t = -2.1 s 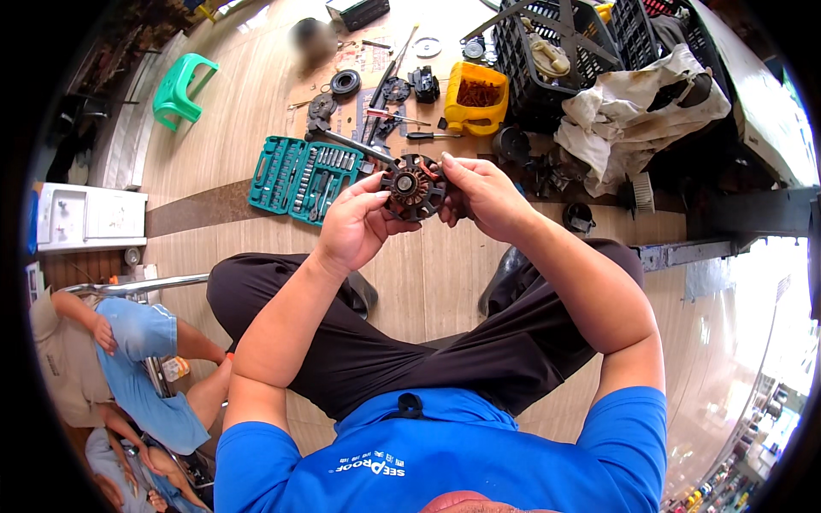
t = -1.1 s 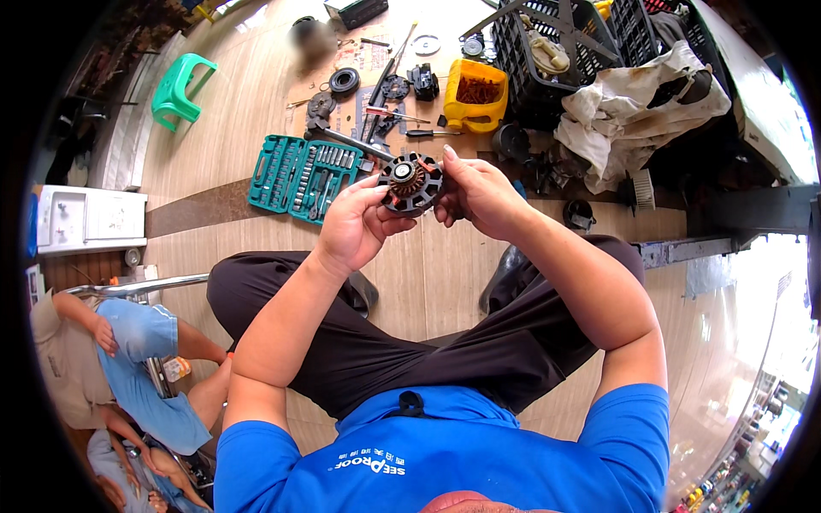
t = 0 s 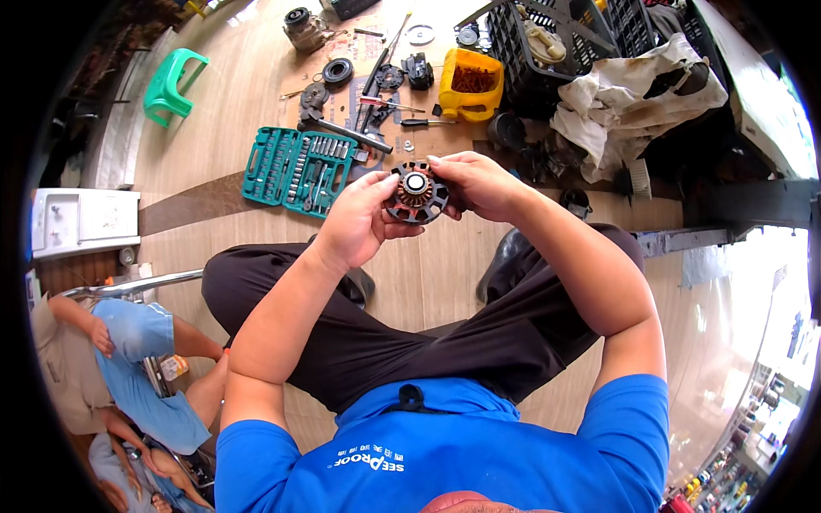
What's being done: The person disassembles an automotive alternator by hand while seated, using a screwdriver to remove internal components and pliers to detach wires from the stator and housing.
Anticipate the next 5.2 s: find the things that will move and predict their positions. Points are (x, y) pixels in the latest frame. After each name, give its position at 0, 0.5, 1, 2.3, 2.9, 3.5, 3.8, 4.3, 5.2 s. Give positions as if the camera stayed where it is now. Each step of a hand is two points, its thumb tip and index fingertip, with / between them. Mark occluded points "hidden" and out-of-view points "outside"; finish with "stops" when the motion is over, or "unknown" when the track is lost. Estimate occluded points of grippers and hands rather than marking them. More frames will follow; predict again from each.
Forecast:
round motor rotor with copper windings: (416, 192) (353, 150) (353, 159) (343, 154) (362, 160) (363, 163) (365, 165) (367, 164) (353, 163)
pliers with dirty yellow handles: hidden (482, 182) hidden (396, 206) (397, 210) (400, 217) (403, 220) (403, 217) (419, 172)
left hand: (388, 177)/(406, 174) (327, 152)/(348, 135) (329, 161)/(339, 139) (315, 149)/(333, 135) (335, 155)/(344, 142) (343, 161)/(339, 146) (351, 161)/(343, 144) (349, 161)/(344, 143) (330, 153)/(340, 144)
right hand: (431, 155)/(421, 183) (516, 151)/(526, 155) (473, 194)/(488, 180) (403, 213)/(384, 207) (402, 213)/(382, 212) (405, 207)/(392, 221) (408, 207)/(392, 224) (398, 210)/(390, 226) (424, 186)/(430, 176)

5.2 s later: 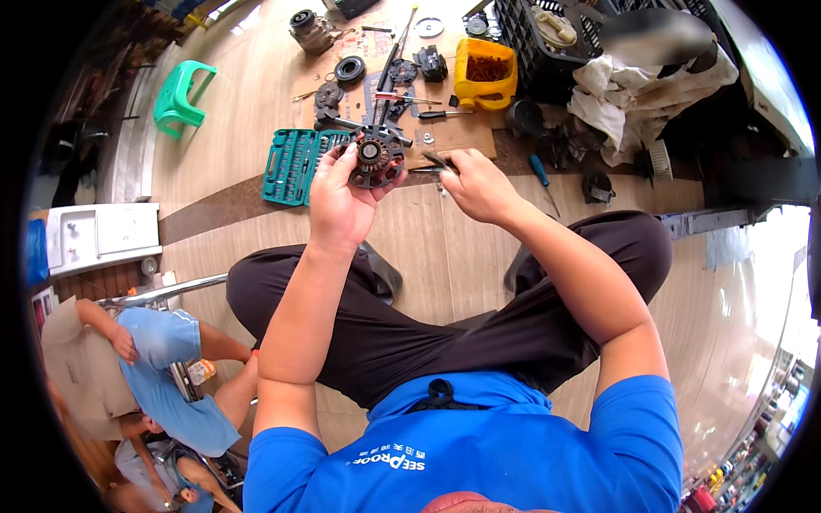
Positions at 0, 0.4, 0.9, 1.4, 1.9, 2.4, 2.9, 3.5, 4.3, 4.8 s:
round motor rotor with copper windings: (375, 158) (366, 159) (360, 163) (370, 163) (393, 168) (396, 172) (389, 170) (388, 173) (411, 182) (416, 187)
pliers with dirty yellow handles: (441, 163) (454, 187) (482, 184) hidden hidden hidden hidden hidden (475, 171) (475, 171)
thin copper wire strand: hidden hidden hidden hidden (419, 182) (420, 176) (422, 175) (433, 150) (456, 139) (457, 136)
left hand: (350, 149)/(360, 139) (341, 151)/(357, 142) (337, 151)/(347, 146) (347, 152)/(353, 146) (372, 158)/(374, 149) (375, 160)/(378, 153) (358, 157)/(370, 150) (351, 155)/(378, 142) (395, 172)/(399, 151) (404, 171)/(412, 159)
right hand: (447, 177)/(452, 166) (458, 198)/(467, 190) (485, 196)/(493, 186) (418, 169)/(419, 159) (425, 188)/(425, 175) (428, 185)/(430, 179) (434, 184)/(432, 178) (447, 154)/(449, 148) (484, 128)/(479, 129) (497, 114)/(487, 119)

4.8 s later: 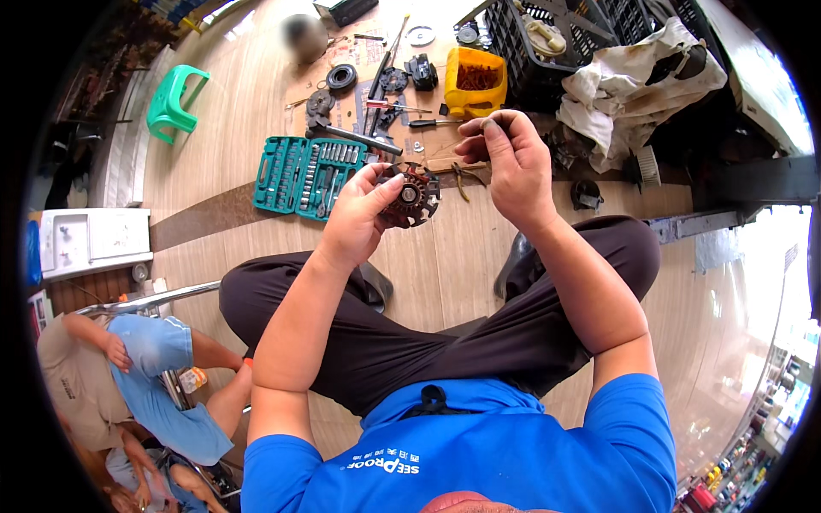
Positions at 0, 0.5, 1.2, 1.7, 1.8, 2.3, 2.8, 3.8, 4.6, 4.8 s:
round motor rotor with copper windings: (408, 195) (409, 211) (364, 162) (384, 178) (385, 184) (392, 194) (381, 185) (384, 165) (365, 171) (369, 170)
thin copper wire strand: (449, 145) (461, 145) hidden hidden hidden hidden hidden (424, 157) (412, 160) (415, 162)
left hand: (396, 179)/(404, 167) (398, 182)/(415, 180) (357, 162)/(357, 138) (394, 186)/(392, 152) (395, 188)/(395, 157) (390, 192)/(396, 159) (365, 178)/(384, 149) (362, 152)/(385, 126) (341, 169)/(365, 128) (344, 180)/(366, 125)
right hand: (488, 124)/(478, 128) (498, 114)/(484, 121) (512, 107)/(505, 114) (551, 89)/(541, 88) (546, 89)/(537, 87) (537, 94)/(533, 89) (534, 97)/(531, 91) (435, 180)/(435, 159) (422, 171)/(421, 169) (428, 166)/(424, 159)

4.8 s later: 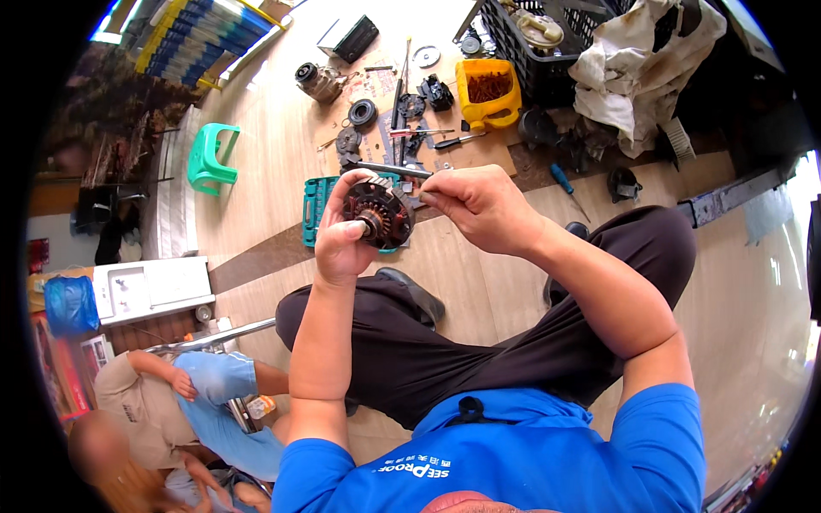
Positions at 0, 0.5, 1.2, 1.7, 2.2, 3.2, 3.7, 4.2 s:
round motor rotor with copper windings: (377, 213) (360, 220) (372, 195) (328, 184) (331, 203) (331, 187) (241, 193) (291, 240)
thin copper wire strand: (417, 198) (428, 193) (434, 200) (461, 175) (486, 153) (536, 101) (523, 103) (510, 105)
left hand: (354, 228)/(369, 171) (342, 252)/(347, 182) (373, 196)/(364, 170) (304, 195)/(316, 166) (327, 201)/(324, 179) (340, 197)/(342, 167) (231, 194)/(230, 188) (289, 236)/(297, 208)
right hand: (429, 199)/(425, 193) (440, 196)/(441, 190) (449, 205)/(450, 201) (471, 164)/(478, 167) (495, 150)/(491, 151) (593, 83)/(584, 78) (538, 122)/(537, 122) (600, 58)/(593, 55)

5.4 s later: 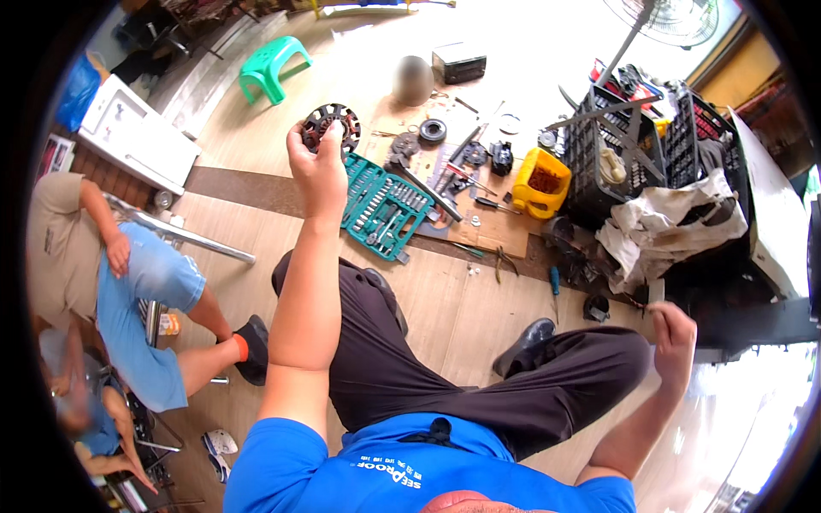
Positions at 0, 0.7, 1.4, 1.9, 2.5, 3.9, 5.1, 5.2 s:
round motor rotor with copper windings: (331, 130) (455, 207) (455, 241) (453, 211) (428, 182) (454, 211) (480, 235) (478, 233)
thin copper wire strand: (634, 303) (564, 276) (484, 248) hidden hidden (476, 285) (481, 257) (481, 257)
left hand: (331, 124)/(320, 119) (458, 203)/(462, 181) (460, 238)/(466, 218) (454, 200)/(461, 190) (417, 170)/(435, 166) (446, 195)/(460, 189) (471, 217)/(485, 220) (467, 212)/(484, 217)
right hand: (659, 311)/(658, 309) (658, 387)/(669, 367) (486, 250)/(479, 264) (481, 286)/(477, 295) (471, 311)/(468, 318) (484, 295)/(477, 298) (485, 267)/(474, 265) (485, 264)/(474, 261)

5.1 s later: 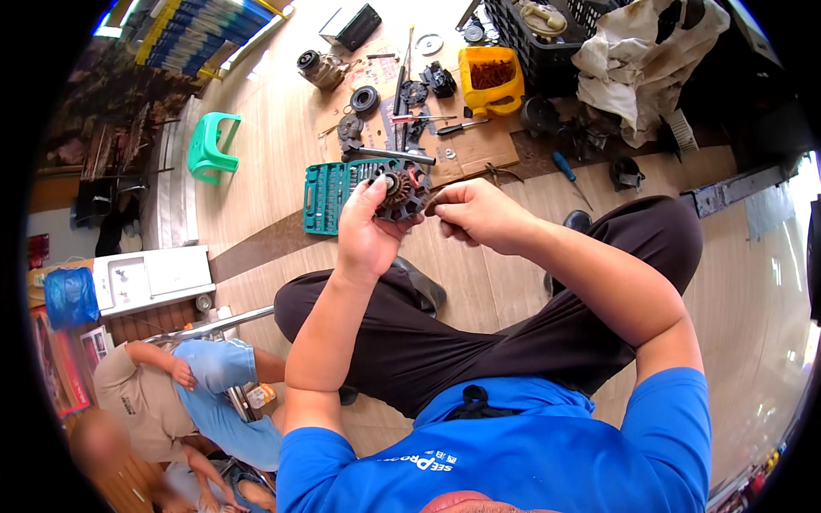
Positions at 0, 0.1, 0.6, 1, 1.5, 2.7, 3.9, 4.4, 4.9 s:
round motor rotor with copper windings: (400, 191) (397, 190) (373, 186) (371, 203) (321, 179) (312, 207) (272, 213) (228, 208) (259, 216)
thin copper wire strand: (427, 206) (426, 207) (407, 211) (443, 172) (424, 229) (511, 104) (519, 104) (509, 164) (538, 106)
left hand: (377, 181)/(398, 172) (371, 180)/(394, 170) (360, 177)/(369, 164) (348, 195)/(366, 167) (315, 176)/(315, 160) (301, 198)/(308, 177) (262, 204)/(266, 187) (210, 212)/(218, 198) (238, 214)/(254, 191)
right hand: (435, 215)/(425, 217) (433, 212)/(422, 214) (427, 212)/(415, 210) (462, 158)/(461, 167) (450, 241)/(444, 237) (524, 103)/(517, 110) (540, 101)/(537, 109) (532, 156)/(530, 157) (651, 106)/(644, 110)

